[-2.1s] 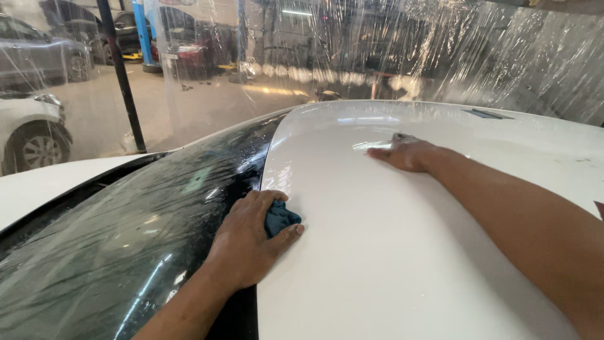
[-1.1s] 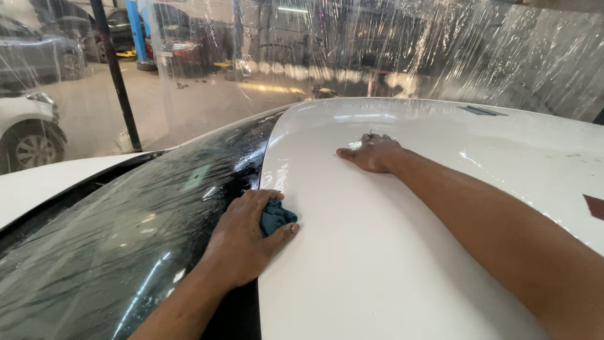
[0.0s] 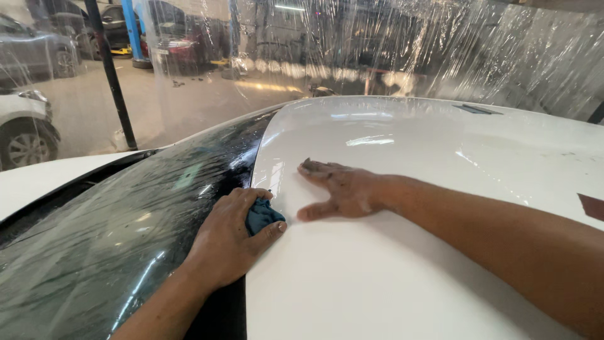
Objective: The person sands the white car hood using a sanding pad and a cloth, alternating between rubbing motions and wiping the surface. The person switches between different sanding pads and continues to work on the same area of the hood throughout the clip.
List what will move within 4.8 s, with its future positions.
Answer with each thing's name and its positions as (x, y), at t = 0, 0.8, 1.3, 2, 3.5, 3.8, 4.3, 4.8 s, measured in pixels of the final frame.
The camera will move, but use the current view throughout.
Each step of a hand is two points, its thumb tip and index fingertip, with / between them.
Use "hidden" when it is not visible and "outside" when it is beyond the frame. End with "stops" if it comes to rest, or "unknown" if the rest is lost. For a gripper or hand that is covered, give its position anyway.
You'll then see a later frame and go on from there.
dark teal cloth: (262, 216) (265, 216) (276, 213) (222, 191) (228, 191) (222, 195) (228, 197) (230, 198)
grey-brown sandpaper sheet: (311, 166) (412, 132) (327, 134) (314, 252) (388, 150) (372, 161) (380, 141) (380, 134)
left hand: (283, 225)/(267, 196) (285, 226)/(270, 196) (288, 219)/(274, 197) (236, 189)/(230, 180) (244, 192)/(238, 183) (239, 195)/(235, 186) (247, 198)/(241, 189) (249, 199)/(245, 189)
right hand: (318, 201)/(320, 163) (374, 139)/(397, 141) (299, 154)/(320, 134) outside/(257, 272) (356, 167)/(381, 145) (354, 192)/(366, 158) (353, 154)/(373, 139) (345, 146)/(363, 134)

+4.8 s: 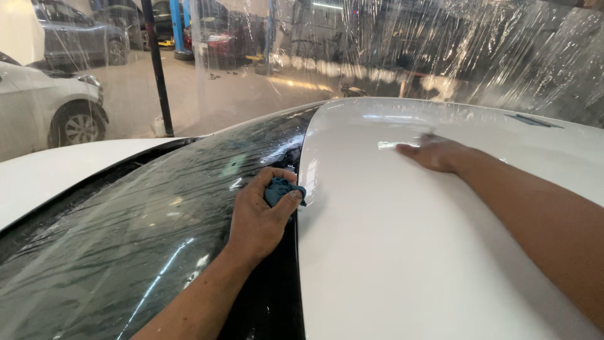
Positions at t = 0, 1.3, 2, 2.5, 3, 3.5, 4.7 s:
dark teal cloth: (280, 192) (288, 190) (285, 190) (283, 190) (319, 224) (476, 285) (531, 232)
grey-brown sandpaper sheet: (428, 139) (453, 275) (514, 184) (510, 178) (509, 199) (459, 158) (426, 227)
left hand: (299, 194)/(295, 184) (303, 196)/(297, 182) (299, 195)/(293, 182) (298, 194)/(293, 183) (333, 201)/(332, 177) (506, 253)/(462, 188) (476, 286)/(446, 226)
right hand: (390, 149)/(408, 138) (430, 337)/(417, 254) (470, 208)/(487, 177) (457, 200)/(480, 173) (527, 244)/(502, 145) (526, 208)/(494, 155) (508, 221)/(495, 218)

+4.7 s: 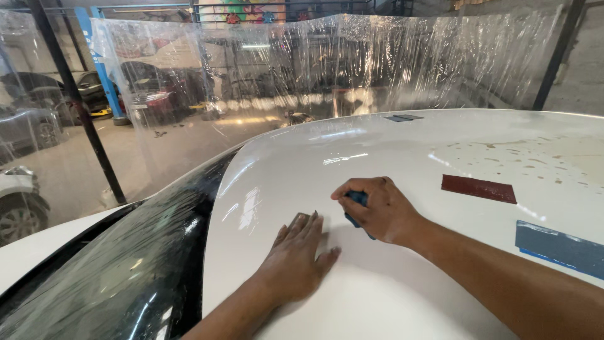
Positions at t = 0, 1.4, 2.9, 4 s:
dark teal cloth: (357, 205) (414, 194) (414, 188) (402, 186)
grey-brown sandpaper sheet: (300, 221) (285, 163) (264, 228) (495, 314)
left hand: (334, 251)/(317, 217) (331, 170)/(301, 159) (276, 289)/(268, 231) outside
right hand: (338, 202)/(339, 202) (394, 202)/(399, 192) (393, 197)/(401, 190) (390, 195)/(395, 185)

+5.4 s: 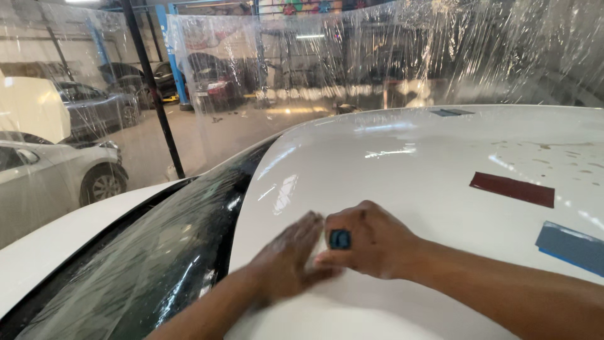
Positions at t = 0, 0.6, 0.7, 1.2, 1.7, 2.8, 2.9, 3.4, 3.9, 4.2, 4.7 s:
dark teal cloth: (340, 239) (398, 185) (395, 185) (384, 194) (385, 195) (386, 193) (393, 194) (389, 193) stops
grey-brown sandpaper sheet: (310, 218) (271, 201) (299, 231) (272, 273) (310, 244) (460, 317) (450, 305) (291, 297) (278, 287) (276, 232) (283, 208)
left hand: (338, 269)/(316, 222) (308, 231)/(280, 202) (315, 280)/(306, 219) (280, 334)/(264, 262) (336, 332)/(316, 256) outside outside/(464, 307) outside/(323, 293) outside/(290, 307) (303, 301)/(281, 241) (313, 255)/(286, 211)
right hand: (324, 262)/(350, 250) (390, 193)/(398, 183) (388, 193)/(396, 185) (373, 203)/(379, 193) (374, 204)/(380, 191) (378, 204)/(381, 192) (383, 204)/(386, 192) (379, 201)/(383, 190) stops

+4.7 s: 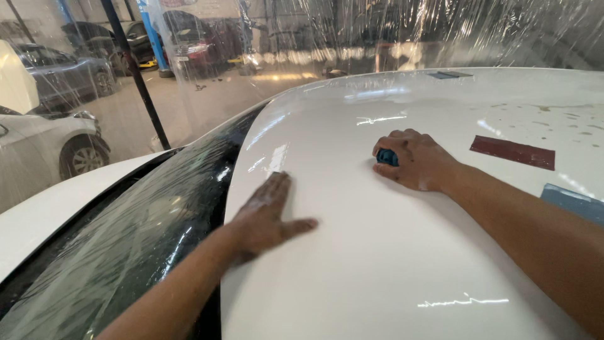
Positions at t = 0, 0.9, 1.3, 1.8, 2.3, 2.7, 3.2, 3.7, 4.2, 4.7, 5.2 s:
dark teal cloth: (387, 157) (427, 141) (424, 141) (425, 141) (422, 143) (424, 144) (426, 143) (427, 144) (438, 145) stops
grey-brown sandpaper sheet: (277, 177) (373, 275) (381, 190) (474, 253) (390, 215) (350, 129) (453, 294) (374, 148) (259, 127) (272, 125) (367, 139)
left hand: (310, 223)/(280, 180) outside/(398, 279) (410, 290)/(388, 203) outside/(501, 274) (404, 293)/(416, 209) (388, 163)/(362, 131) outside/(470, 279) (397, 209)/(379, 153) (289, 130)/(267, 122) (304, 134)/(282, 121) (371, 182)/(378, 142)
right hand: (375, 169)/(381, 159) (420, 153)/(424, 139) (415, 152)/(421, 136) (415, 152)/(421, 139) (414, 152)/(419, 141) (416, 154)/(420, 142) (418, 153)/(422, 141) (415, 153)/(420, 141) (420, 154)/(427, 145) stops

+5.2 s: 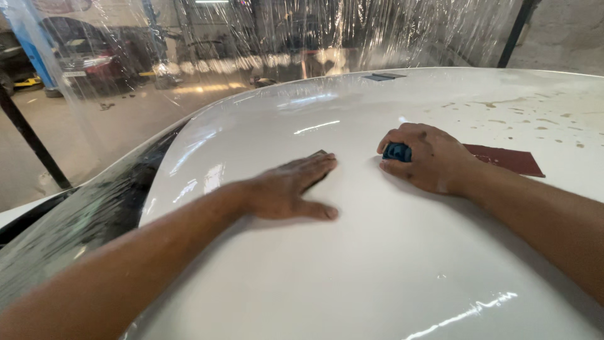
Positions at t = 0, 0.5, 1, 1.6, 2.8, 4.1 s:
dark teal cloth: (397, 152) (393, 152) (385, 143) (374, 148) (402, 150) (388, 150)
grey-brown sandpaper sheet: (318, 157) (353, 167) (162, 228) (188, 268) (209, 207) hidden
left hand: (333, 214)/(330, 158) (383, 262)/(360, 173) (207, 260)/(176, 209) outside/(198, 260) (209, 292)/(209, 215) (246, 188)/(222, 162)
right hand: (385, 166)/(387, 152) (380, 166)/(382, 153) (378, 155)/(382, 141) (367, 158)/(367, 140) (389, 162)/(390, 149) (377, 164)/(378, 151)

